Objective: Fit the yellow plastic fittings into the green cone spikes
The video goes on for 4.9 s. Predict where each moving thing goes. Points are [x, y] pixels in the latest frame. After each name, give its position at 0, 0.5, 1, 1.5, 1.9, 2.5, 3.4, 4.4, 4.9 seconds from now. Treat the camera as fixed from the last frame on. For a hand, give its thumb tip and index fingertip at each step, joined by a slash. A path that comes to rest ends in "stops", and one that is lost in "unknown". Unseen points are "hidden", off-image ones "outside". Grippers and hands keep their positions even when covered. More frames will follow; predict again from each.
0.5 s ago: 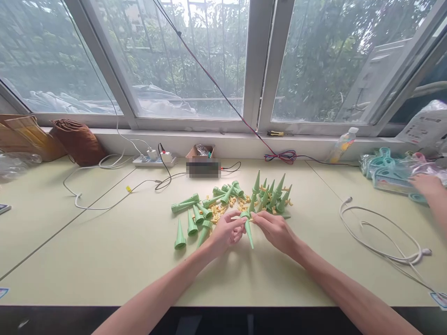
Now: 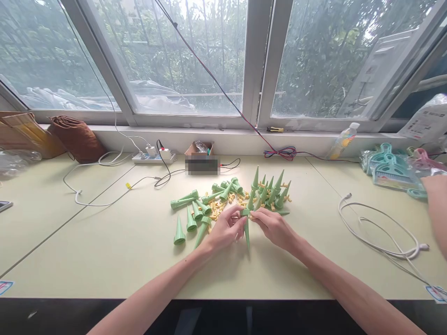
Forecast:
green cone spike: [247, 228] [247, 228] [248, 227] [248, 231] [248, 230] [227, 207] [224, 203] [237, 215] [238, 217]
small yellow plastic fitting: [250, 217] [253, 223] [255, 226] [251, 222] [252, 222] hidden hidden hidden hidden
left hand: [250, 218]/[248, 217] [250, 222]/[252, 219] [252, 223]/[252, 219] [252, 220]/[247, 219] [252, 221]/[248, 217] [227, 196]/[223, 198] [223, 193]/[218, 197] [240, 207]/[234, 208] [242, 208]/[235, 210]
right hand: [254, 219]/[249, 220] [252, 223]/[259, 233] [253, 222]/[264, 231] [250, 224]/[257, 235] [251, 222]/[257, 232] [246, 222]/[246, 226] [233, 230]/[233, 233] [257, 210]/[250, 209] [257, 209]/[252, 207]

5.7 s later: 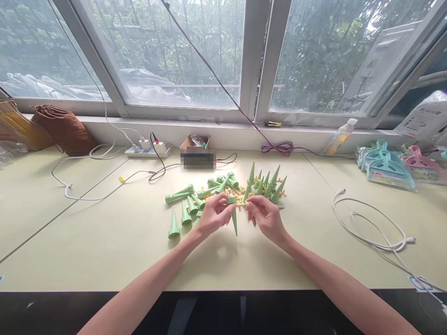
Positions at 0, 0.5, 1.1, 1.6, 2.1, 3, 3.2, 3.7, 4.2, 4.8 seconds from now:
left hand: [237, 205]/[232, 206] [238, 206]/[233, 205] [238, 208]/[235, 206] [239, 207]/[235, 207] [238, 207]/[235, 206] [239, 208]/[235, 206] [239, 208]/[235, 207] [239, 209]/[235, 207] [241, 214]/[236, 206] [242, 214]/[236, 205]
right hand: [250, 205]/[247, 204] [246, 207]/[245, 206] [246, 207]/[246, 210] [245, 209]/[244, 207] [245, 209]/[243, 207] [244, 210]/[243, 208] [244, 209]/[244, 211] stops

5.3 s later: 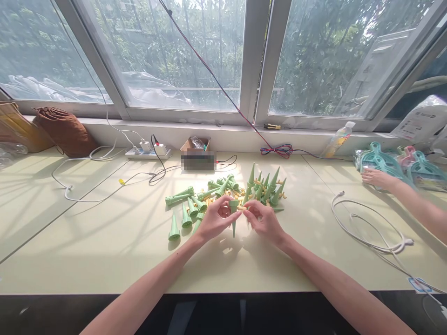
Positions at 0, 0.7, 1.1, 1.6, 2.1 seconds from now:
green cone spike: [234, 216] [235, 216] [235, 217] [233, 211] [232, 205]
small yellow plastic fitting: [242, 208] [242, 209] [243, 210] [236, 201] hidden
left hand: [242, 214]/[235, 205] [242, 215]/[236, 205] [242, 215]/[237, 206] [236, 202]/[230, 202] [235, 202]/[228, 197]
right hand: [244, 211]/[244, 211] [245, 211]/[244, 211] [246, 209]/[246, 215] [238, 223]/[240, 198] [242, 222]/[234, 220]

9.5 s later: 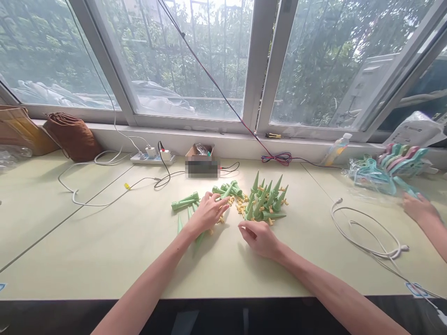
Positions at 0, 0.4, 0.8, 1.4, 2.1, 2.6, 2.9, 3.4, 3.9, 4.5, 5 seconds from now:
green cone spike: [228, 192] [228, 192] [226, 194] [228, 199] [238, 210] [238, 206] [232, 200] [220, 191] [218, 190] [220, 192] [222, 193]
left hand: [227, 206]/[231, 200] [227, 208]/[232, 202] [226, 207]/[231, 203] [232, 206]/[233, 197] [237, 216]/[238, 211] [237, 218]/[234, 213] [236, 211]/[234, 205] [228, 199]/[224, 198] [226, 197]/[223, 196] [229, 201]/[225, 199] [229, 202]/[226, 201]
right hand: [243, 229]/[238, 232] [244, 228]/[239, 231] [244, 227]/[239, 231] [246, 224]/[241, 224] [247, 227]/[242, 209] [246, 228]/[239, 210] [247, 225]/[240, 211] [247, 224]/[241, 222] [237, 235]/[233, 237] [227, 227]/[224, 225] unknown

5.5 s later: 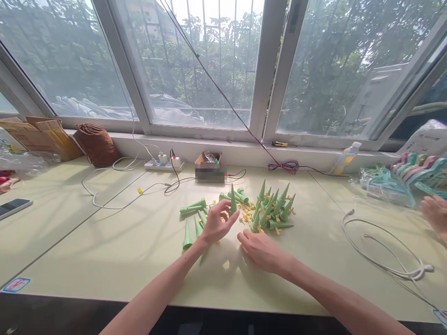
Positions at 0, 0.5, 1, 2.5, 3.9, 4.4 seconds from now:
green cone spike: [233, 202] [239, 208] [241, 213] [248, 214] stops
small yellow plastic fitting: [241, 244] [245, 243] [244, 245] [258, 221] stops
left hand: [239, 212]/[235, 211] [243, 219]/[241, 216] [244, 223]/[243, 220] [249, 221]/[257, 214] [249, 224]/[254, 215] [249, 225]/[255, 216]
right hand: [245, 246]/[247, 248] [247, 245]/[249, 249] [246, 247]/[248, 250] [265, 222]/[257, 219] [263, 221]/[259, 217] [262, 220]/[258, 216]

